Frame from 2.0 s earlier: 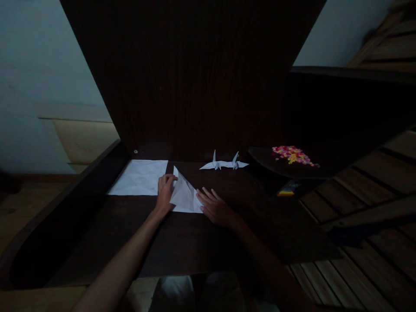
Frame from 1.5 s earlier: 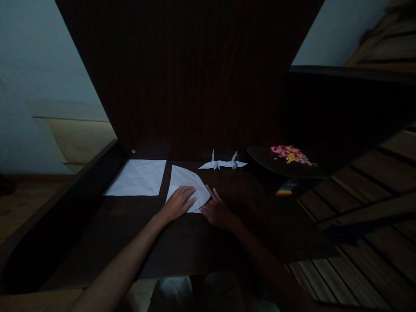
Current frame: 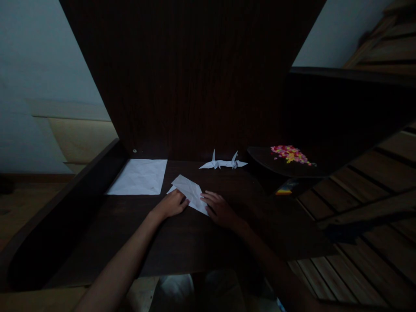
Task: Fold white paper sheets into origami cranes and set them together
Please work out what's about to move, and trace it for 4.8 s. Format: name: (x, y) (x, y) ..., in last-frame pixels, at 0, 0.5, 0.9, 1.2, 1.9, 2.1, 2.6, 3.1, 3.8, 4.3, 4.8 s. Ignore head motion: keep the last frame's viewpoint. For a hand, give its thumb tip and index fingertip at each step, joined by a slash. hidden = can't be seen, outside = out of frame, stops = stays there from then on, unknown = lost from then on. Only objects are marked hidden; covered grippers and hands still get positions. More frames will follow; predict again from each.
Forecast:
white origami paper: (190, 192) (191, 191) (194, 196) stops
left hand: (188, 201)/(191, 197) (188, 195)/(193, 197) (197, 205)/(193, 211) (197, 204)/(193, 211) (187, 194)/(190, 196) (177, 187)/(182, 190) (196, 210)/(196, 197) (196, 207)/(197, 194) (196, 207)/(196, 197) (193, 204)/(197, 191) (184, 197)/(188, 180)
right hand: (207, 209)/(198, 199) (207, 211)/(195, 201) (208, 209)/(204, 188) (206, 206)/(200, 195) (204, 209)/(198, 196) (204, 208)/(199, 196) (209, 202)/(203, 193) (209, 201)/(205, 193) (210, 202)/(204, 194) (208, 204)/(203, 200) (204, 210)/(203, 201)

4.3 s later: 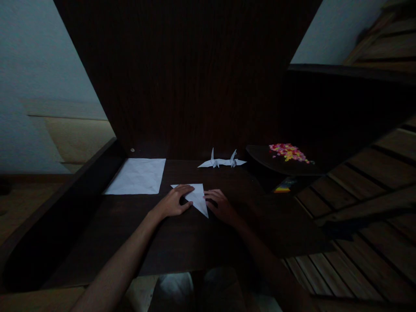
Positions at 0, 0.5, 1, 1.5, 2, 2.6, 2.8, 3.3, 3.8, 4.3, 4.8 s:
left hand: (191, 203)/(196, 190) (183, 196)/(187, 179) (184, 194)/(190, 185) (185, 196)/(192, 191) (189, 198)/(195, 193) (189, 199)/(194, 183) (189, 200)/(192, 178) (189, 202)/(194, 182) (191, 207)/(199, 194) (190, 204)/(191, 175) (189, 198)/(191, 181)
right hand: (207, 202)/(202, 199) (203, 209)/(201, 200) (206, 207)/(203, 199) (211, 201)/(208, 197) (212, 196)/(218, 190) (208, 201)/(213, 181) (206, 204)/(205, 185) (203, 206)/(203, 194) (200, 215)/(200, 187) (196, 218)/(194, 191) (207, 201)/(205, 187)

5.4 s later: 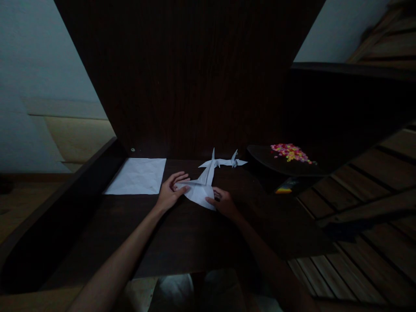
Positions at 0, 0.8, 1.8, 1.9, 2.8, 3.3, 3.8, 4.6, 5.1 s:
left hand: (190, 187)/(185, 173) (195, 197)/(193, 185) (199, 199)/(198, 191) (199, 199)/(197, 189) (199, 197)/(197, 196) (198, 200)/(197, 182) (197, 209)/(200, 187) (193, 188)/(193, 185) (190, 192)/(192, 178)
right hand: (206, 199)/(206, 191) (203, 197)/(202, 198) (203, 201)/(206, 197) (204, 200)/(206, 197) (207, 193)/(205, 194) (207, 195)/(208, 189) (211, 195)/(210, 189) (214, 191)/(211, 188) (215, 188)/(210, 187)

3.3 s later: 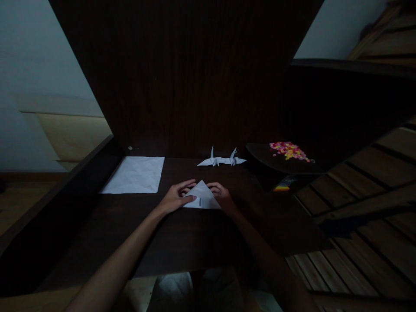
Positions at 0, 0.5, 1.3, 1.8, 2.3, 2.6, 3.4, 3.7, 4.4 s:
left hand: (196, 198)/(196, 181) (195, 207)/(199, 186) (191, 187)/(192, 183) (188, 191)/(190, 177) (187, 188)/(190, 174) (201, 197)/(202, 195) (191, 195)/(198, 189) (194, 190)/(197, 190) (194, 190)/(195, 191)
right hand: (206, 194)/(206, 188) (210, 193)/(209, 187) (213, 189)/(210, 187) (213, 187)/(208, 186) (209, 193)/(209, 189) (206, 191)/(206, 189) (214, 188)/(209, 188) stops

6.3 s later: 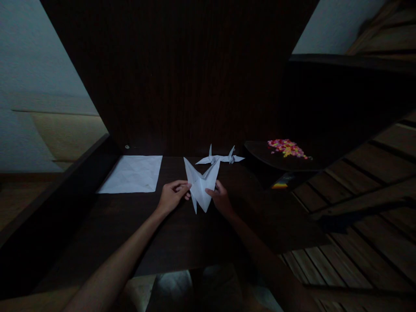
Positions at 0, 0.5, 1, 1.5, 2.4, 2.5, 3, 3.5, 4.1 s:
left hand: (192, 186)/(191, 186) (192, 188)/(189, 181) (189, 188)/(187, 176) (188, 186)/(190, 178) (186, 189)/(189, 179) (187, 191)/(190, 180) (184, 196)/(193, 179) (191, 190)/(192, 178) (190, 186)/(191, 177)
right hand: (206, 190)/(208, 184) (206, 191)/(209, 181) (214, 184)/(214, 183) (214, 186)/(214, 181) (217, 185)/(214, 178) (218, 183)/(214, 178) (222, 180)/(217, 179) (214, 186)/(214, 183) (211, 190)/(213, 189)

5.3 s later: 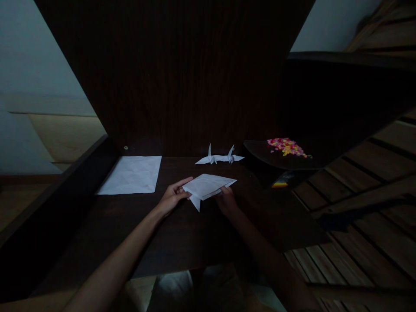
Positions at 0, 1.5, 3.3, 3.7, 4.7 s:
white origami paper: (204, 187) (197, 179) (196, 185) (194, 190) (191, 190)
left hand: (192, 196)/(194, 178) (195, 191)/(196, 189) (184, 191)/(183, 187) unknown
right hand: (216, 184)/(217, 182) (209, 185)/(213, 180) (212, 191)/(211, 192) (209, 191)/(209, 194) (205, 197)/(201, 192)

